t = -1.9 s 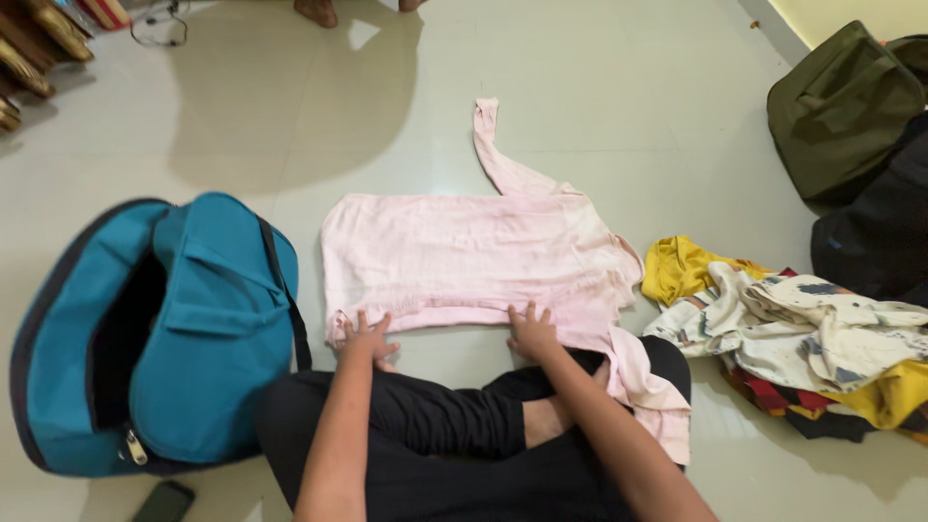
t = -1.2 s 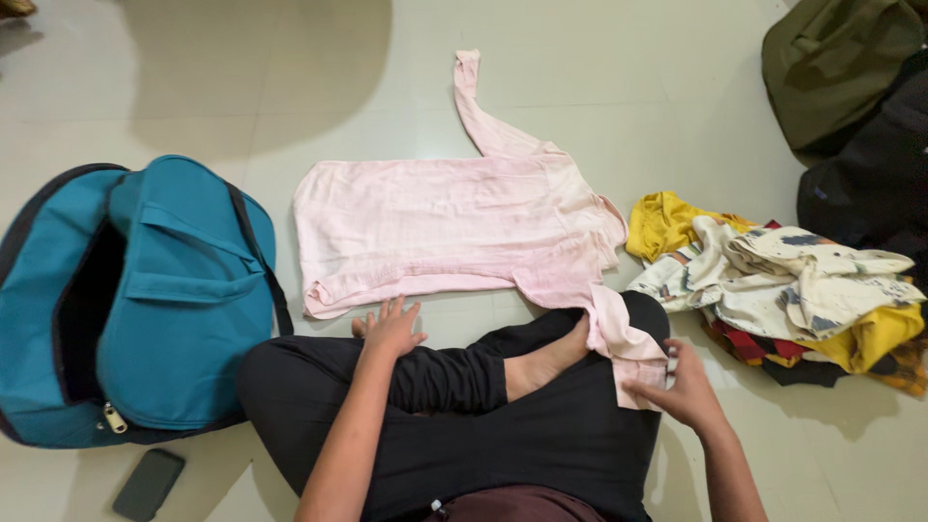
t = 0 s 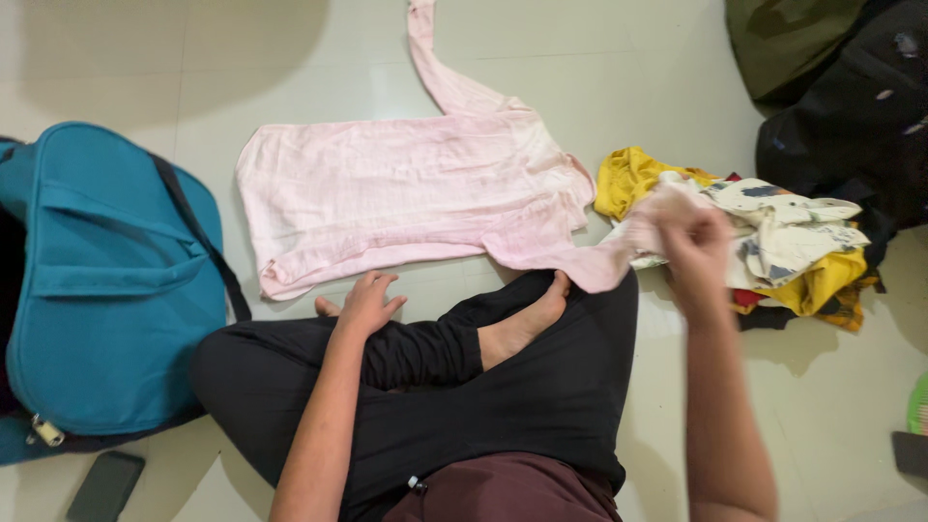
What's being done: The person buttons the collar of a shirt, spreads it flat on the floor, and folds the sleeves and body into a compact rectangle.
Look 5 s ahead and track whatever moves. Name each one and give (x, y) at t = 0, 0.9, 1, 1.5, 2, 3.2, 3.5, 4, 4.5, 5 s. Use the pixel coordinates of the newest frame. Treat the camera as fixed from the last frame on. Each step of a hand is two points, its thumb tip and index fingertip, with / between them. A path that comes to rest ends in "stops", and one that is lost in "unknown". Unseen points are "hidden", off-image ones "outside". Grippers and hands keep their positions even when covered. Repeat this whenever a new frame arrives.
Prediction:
left hand: (402, 297)/(393, 276) (375, 256)/(370, 252) (370, 256)/(365, 254) (340, 252)/(339, 248) (324, 254)/(311, 246) (287, 233)/(283, 228) (294, 238)/(290, 231) (301, 249)/(290, 240) (296, 248)/(290, 242) (291, 248)/(289, 244)
right hand: (661, 217)/(678, 214) (428, 255)/(420, 247) (471, 230)/(466, 225) (513, 252)/(540, 261) (523, 244)/(530, 237) (521, 226)/(514, 217) (516, 217)/(516, 214) (494, 235)/(502, 247) (500, 237)/(502, 239) (502, 246)/(506, 250)

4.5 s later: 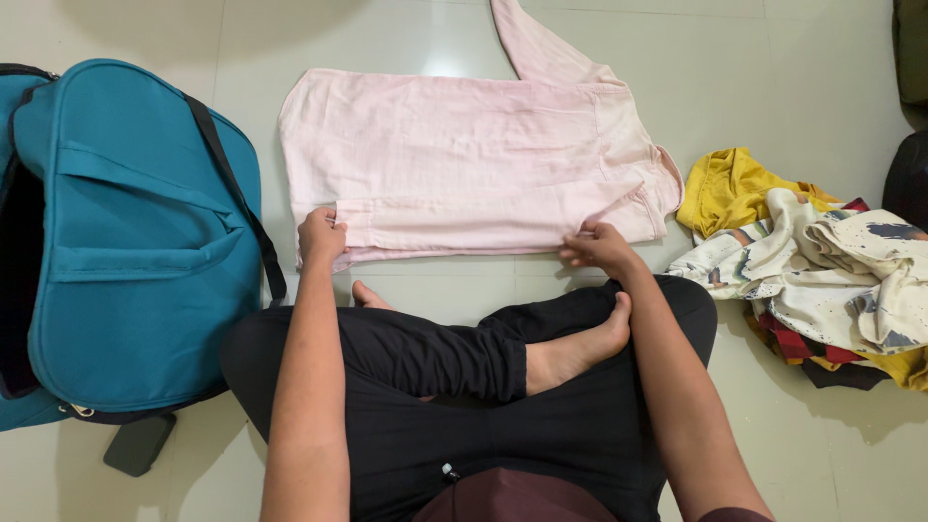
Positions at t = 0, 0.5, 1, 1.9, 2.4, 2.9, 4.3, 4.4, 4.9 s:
pale pink long-sleeved shirt: (473, 165) (475, 166) (475, 165) (479, 166) (480, 171) (493, 176) (519, 167) (518, 170) (506, 149)
left hand: (344, 225)/(338, 218) (339, 225)/(337, 220) (343, 218)/(340, 212) (479, 229)/(462, 193) (415, 233)/(369, 196) (392, 227)/(355, 194) (470, 225)/(456, 182) (470, 225)/(453, 183) (509, 287)/(481, 242)
right hand: (567, 238)/(568, 238) (567, 246)/(570, 250) (570, 228)/(573, 244) (569, 218)/(582, 186) (602, 212)/(630, 186) (610, 199)/(639, 170) (548, 112)/(572, 86) (538, 119)/(567, 94) (483, 74)/(494, 40)

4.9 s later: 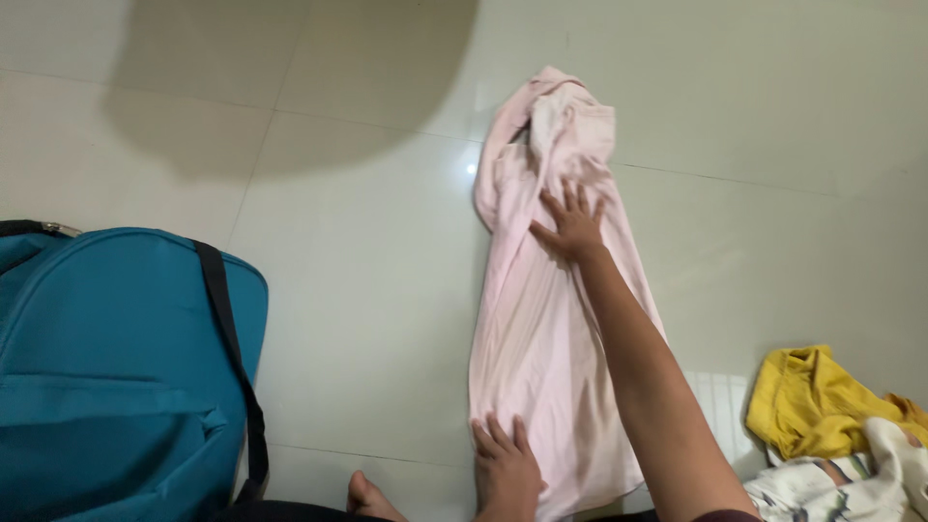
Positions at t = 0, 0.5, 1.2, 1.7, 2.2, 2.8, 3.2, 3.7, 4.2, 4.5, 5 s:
pale pink long-sleeved shirt: (551, 312) (477, 298) (509, 312) (541, 288) (533, 285) (549, 297) (554, 313) (593, 418) (591, 435) (576, 405) (584, 421)
left hand: (543, 480)/(514, 416) outside/(583, 476) (441, 334)/(387, 300) (485, 377)/(444, 355) (436, 362)/(391, 326) (422, 401)/(369, 357) (374, 437)/(361, 414) outside outside outside outside
right hand: (531, 227)/(545, 192) (398, 274)/(387, 251) (587, 302)/(606, 266) (627, 252)/(634, 225) (637, 324)/(654, 291) (639, 423)/(662, 378) (643, 443)/(661, 397) (654, 454)/(667, 409) outside outside outside

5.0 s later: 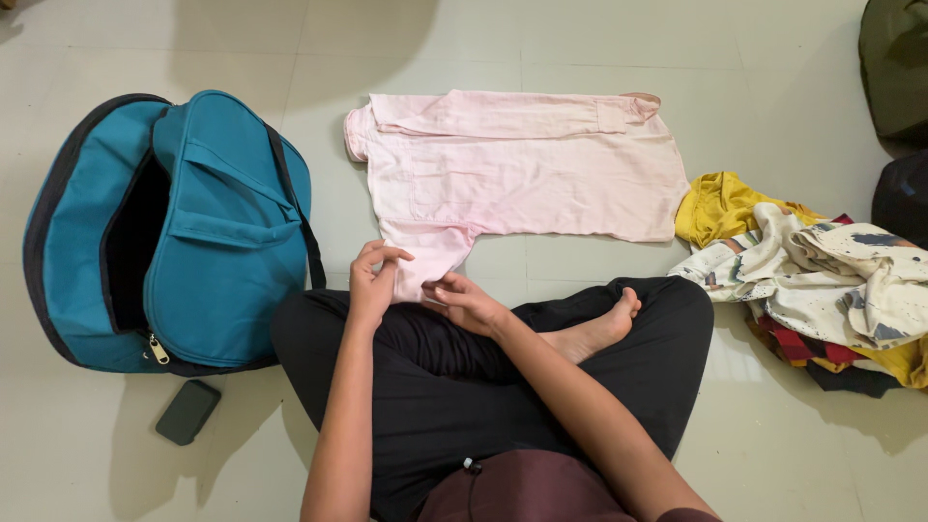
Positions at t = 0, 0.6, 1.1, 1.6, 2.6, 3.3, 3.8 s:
left hand: (396, 256)/(408, 257) (421, 284)/(371, 246) (391, 266)/(403, 268) (445, 356)/(459, 369) (463, 350)/(457, 342) (440, 340)/(440, 339) (429, 339)/(439, 337)
right hand: (439, 290)/(428, 279) (436, 252)/(428, 228) (458, 231)/(452, 201) (469, 317)/(422, 339) (472, 341)/(463, 331) (479, 369)/(463, 361) (482, 379)/(467, 360)

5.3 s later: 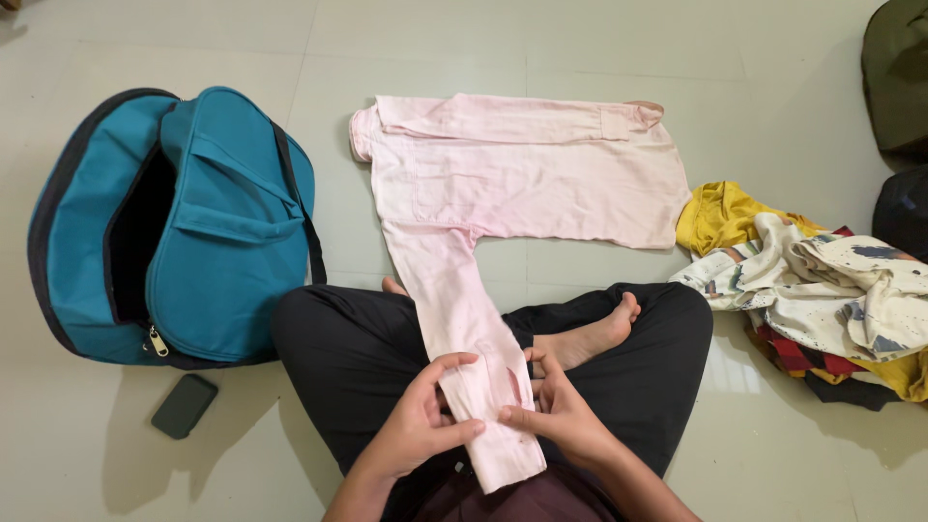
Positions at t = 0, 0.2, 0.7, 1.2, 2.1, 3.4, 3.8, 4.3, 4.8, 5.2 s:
pale pink long-sleeved shirt: (515, 171) (510, 171) (517, 177) (505, 175) (490, 203) (485, 227) (484, 219) (486, 209) (489, 215) (490, 221)
left hand: (479, 426)/(474, 362) (452, 437)/(467, 388) (405, 506)/(420, 479) (417, 287)/(410, 278) (375, 252)/(367, 254) (344, 252)/(339, 254) (336, 229)/(336, 226) (378, 240)/(359, 232) (381, 263)/(371, 246) (369, 231)/(368, 238)
right hand: (504, 410)/(513, 362) (500, 427)/(496, 378) (457, 491)/(437, 484) (579, 291)/(574, 278) (611, 273)/(609, 263) (656, 279)/(656, 274) (664, 253)/(670, 246) (585, 255)/(593, 227) (587, 264)/(591, 254) (585, 263)/(595, 269)

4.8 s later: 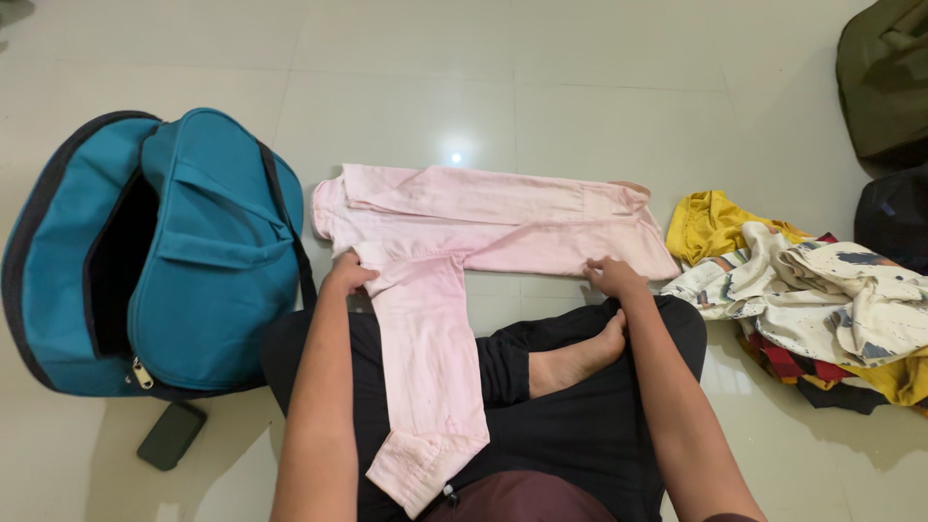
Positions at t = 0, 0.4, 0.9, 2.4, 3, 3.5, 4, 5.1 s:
pale pink long-sleeved shirt: (487, 225) (488, 231) (484, 228) (486, 240) (491, 242) (492, 238) (482, 236) (469, 214)
left hand: (380, 272)/(369, 255) (368, 241)/(367, 248) (354, 210)/(361, 218) (379, 307)/(365, 303) (423, 432)/(419, 415) (409, 332)/(374, 269) (374, 264)/(370, 238) (381, 215)/(370, 195)
right hand: (585, 273)/(589, 263) (584, 272)/(593, 278) (585, 256)/(597, 270) (593, 255)/(597, 258) (435, 474)/(422, 391) (569, 259)/(571, 251) (602, 239)/(608, 241) (633, 210)/(631, 208)

